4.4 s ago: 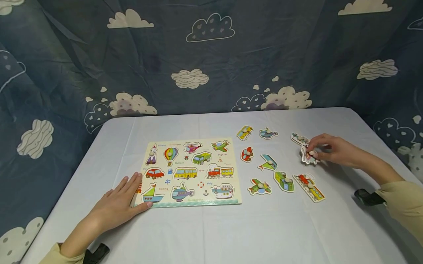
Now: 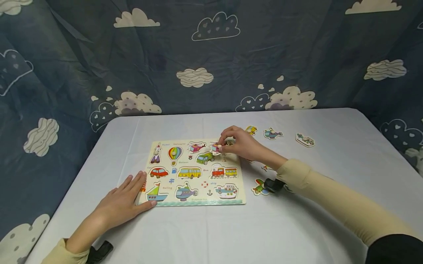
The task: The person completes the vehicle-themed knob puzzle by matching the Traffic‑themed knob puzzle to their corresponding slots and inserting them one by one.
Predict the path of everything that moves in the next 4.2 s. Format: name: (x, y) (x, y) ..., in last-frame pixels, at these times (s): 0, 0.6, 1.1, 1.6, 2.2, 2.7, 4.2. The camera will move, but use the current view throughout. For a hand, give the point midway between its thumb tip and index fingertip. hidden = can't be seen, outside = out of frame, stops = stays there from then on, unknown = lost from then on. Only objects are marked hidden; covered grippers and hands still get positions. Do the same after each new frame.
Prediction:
pink helicopter puzzle piece: (216, 149) (204, 145) (195, 148) (193, 148) (193, 147) (194, 147) (199, 143)
right hand: (225, 148) (213, 144) (203, 145) (202, 147) (202, 148) (204, 143) (274, 123)

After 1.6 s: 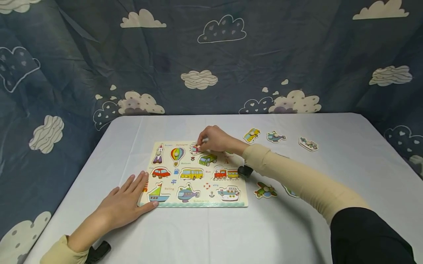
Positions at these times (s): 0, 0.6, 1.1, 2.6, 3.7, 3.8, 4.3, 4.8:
right hand: (205, 148) (204, 149) (207, 144) (278, 126) (299, 135) (300, 136) (304, 143) (308, 146)

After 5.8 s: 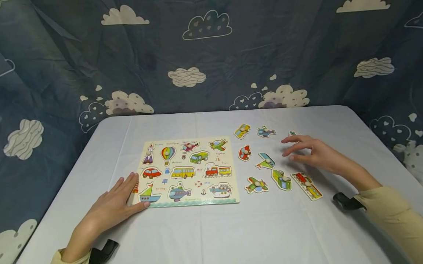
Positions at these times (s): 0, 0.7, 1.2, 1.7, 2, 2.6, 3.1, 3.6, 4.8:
green airplane puzzle piece: (256, 185) (256, 185) (256, 185) (255, 184) (254, 185) (246, 174) (246, 174) (243, 166) (218, 146)
right hand: (291, 157) (274, 173) (263, 183) (262, 186) (260, 184) (252, 173) (252, 176) (251, 167) (223, 144)

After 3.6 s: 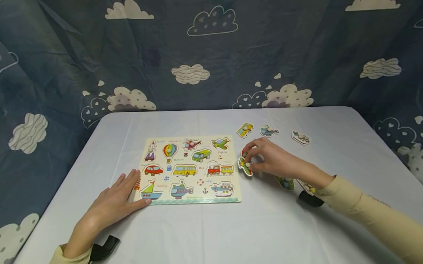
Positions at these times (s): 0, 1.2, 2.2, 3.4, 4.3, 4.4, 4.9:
green airplane puzzle piece: (246, 165) (220, 145) stops
green truck puzzle piece: (286, 183) (286, 183) (286, 183) (286, 183) (283, 178) (281, 176) (259, 166)
right hand: (253, 167) (226, 143) (233, 139) (289, 174) (290, 178) (287, 176) (266, 169)

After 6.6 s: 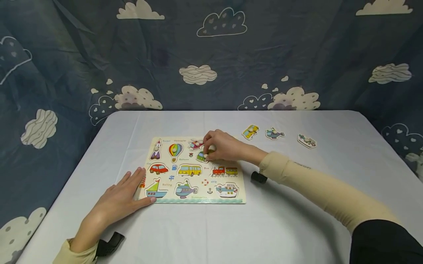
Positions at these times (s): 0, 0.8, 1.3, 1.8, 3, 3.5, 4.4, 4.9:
yellow bus puzzle piece: (250, 132) (250, 132) (250, 132) (250, 132) (250, 132) (245, 135) (219, 156) (199, 165)
right hand: (212, 157) (213, 155) (227, 141) (251, 128) (257, 131) (252, 135) (228, 156) (208, 165)

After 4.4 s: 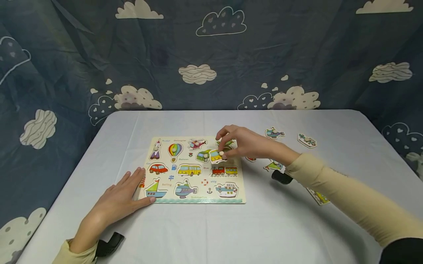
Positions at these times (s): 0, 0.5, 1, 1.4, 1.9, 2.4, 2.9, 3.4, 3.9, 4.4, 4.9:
yellow bus puzzle piece: (219, 155) (198, 165) (189, 169) stops
right hand: (227, 155) (208, 165) (199, 169) (196, 170) (195, 170) (207, 157) (228, 146) (252, 148) (261, 153) stops

